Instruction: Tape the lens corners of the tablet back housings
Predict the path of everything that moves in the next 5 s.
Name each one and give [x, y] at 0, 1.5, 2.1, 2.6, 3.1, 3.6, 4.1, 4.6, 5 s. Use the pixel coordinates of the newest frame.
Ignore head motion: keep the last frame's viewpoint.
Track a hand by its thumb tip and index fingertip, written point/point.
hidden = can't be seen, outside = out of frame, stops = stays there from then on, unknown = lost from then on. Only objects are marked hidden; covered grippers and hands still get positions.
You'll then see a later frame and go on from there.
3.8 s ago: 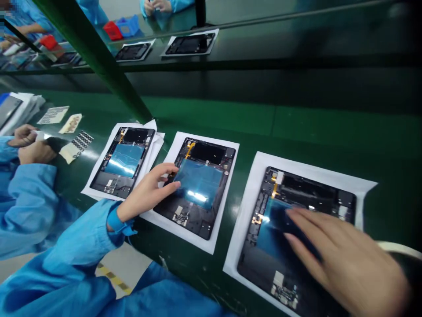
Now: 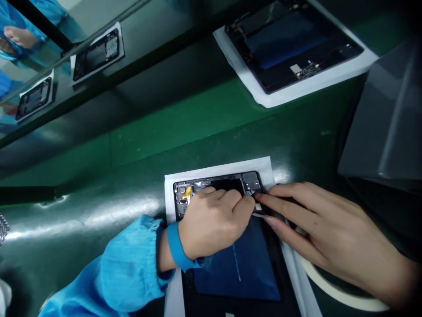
right hand: [269, 214]/[260, 201] [267, 215]/[252, 210] [262, 212]/[254, 194] [266, 213]/[259, 199] [263, 214]/[255, 198] stops

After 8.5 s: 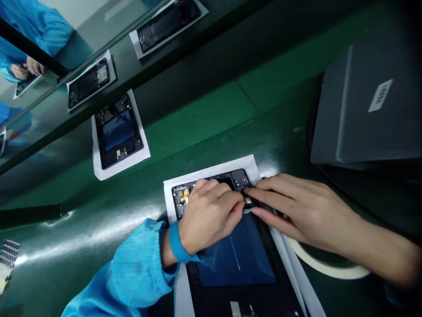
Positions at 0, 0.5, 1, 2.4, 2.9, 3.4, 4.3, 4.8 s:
short piece of white tape: [247, 210] [246, 211] [247, 218] [243, 215] [244, 217] [244, 191] hidden hidden
left hand: [243, 200]/[239, 206] [243, 199]/[237, 206] [244, 203]/[238, 205] [238, 196]/[237, 201] [238, 195]/[236, 198] [242, 197]/[237, 200] [235, 192]/[234, 198] [217, 212]/[219, 212]
right hand: [254, 206]/[247, 193] [253, 207]/[244, 193] [253, 211]/[245, 200] [250, 213]/[246, 196] [251, 215]/[245, 195] [252, 191]/[247, 184] [243, 197]/[242, 192] unknown

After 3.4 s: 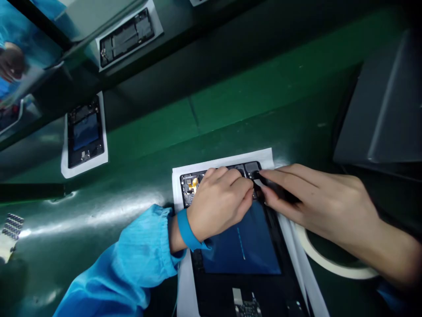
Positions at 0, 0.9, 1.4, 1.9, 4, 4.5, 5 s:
black tablet back housing on white sheet: [85, 132] [85, 132] [85, 132] [85, 132] [192, 234] [235, 242] [244, 245]
left hand: [255, 188]/[247, 192] [247, 184]/[244, 189] [230, 201]/[231, 201] [201, 222]/[197, 196] outside outside [187, 210]/[186, 196]
right hand: [266, 184]/[261, 175] [256, 189]/[253, 183] unknown

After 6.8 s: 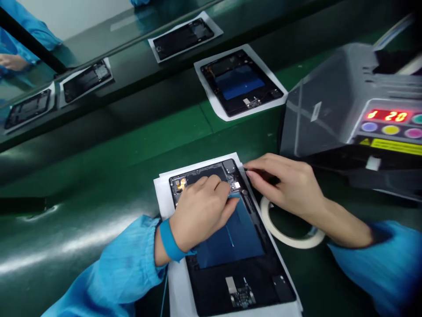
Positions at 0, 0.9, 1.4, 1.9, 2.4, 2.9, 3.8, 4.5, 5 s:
short piece of white tape: [243, 167] [239, 190] [240, 188] [243, 189] [243, 189] [241, 188] [238, 197] [235, 175] [234, 175]
left hand: [235, 198]/[224, 194] [224, 176]/[218, 182] [237, 185]/[232, 190] [235, 181]/[238, 187] [234, 182]/[230, 187] [234, 183]/[231, 188] [231, 180]/[231, 183] [230, 181]/[228, 187] [231, 181]/[228, 189]
right hand: [251, 174]/[244, 173] [244, 187]/[235, 179] [245, 185]/[235, 177] [249, 188]/[240, 185] [249, 186]/[236, 176] [248, 184]/[234, 172] [244, 194]/[235, 178] [241, 176]/[234, 169] [240, 176]/[236, 171]

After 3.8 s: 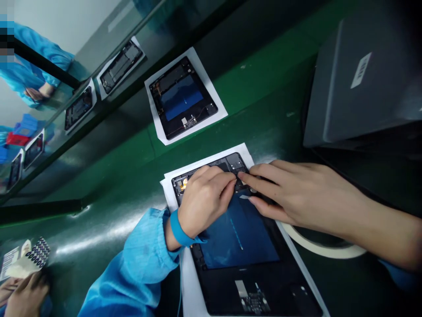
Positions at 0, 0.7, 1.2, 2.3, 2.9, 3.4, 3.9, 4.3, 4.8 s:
short piece of white tape: [245, 197] [241, 172] [240, 173] hidden hidden hidden hidden hidden hidden
long piece of white tape: hidden hidden hidden hidden hidden hidden [281, 194] [175, 188] [179, 187]
left hand: [236, 179]/[237, 181] [235, 179]/[235, 185] [236, 180]/[235, 187] [237, 181]/[235, 188] [227, 172]/[231, 179] [228, 176]/[231, 180] [185, 227]/[182, 198] [191, 236]/[189, 197] [192, 234]/[189, 196]
right hand: [251, 194]/[242, 175] [248, 173]/[240, 165] [247, 174]/[241, 168] [245, 178]/[242, 176] [321, 218]/[316, 195] unknown

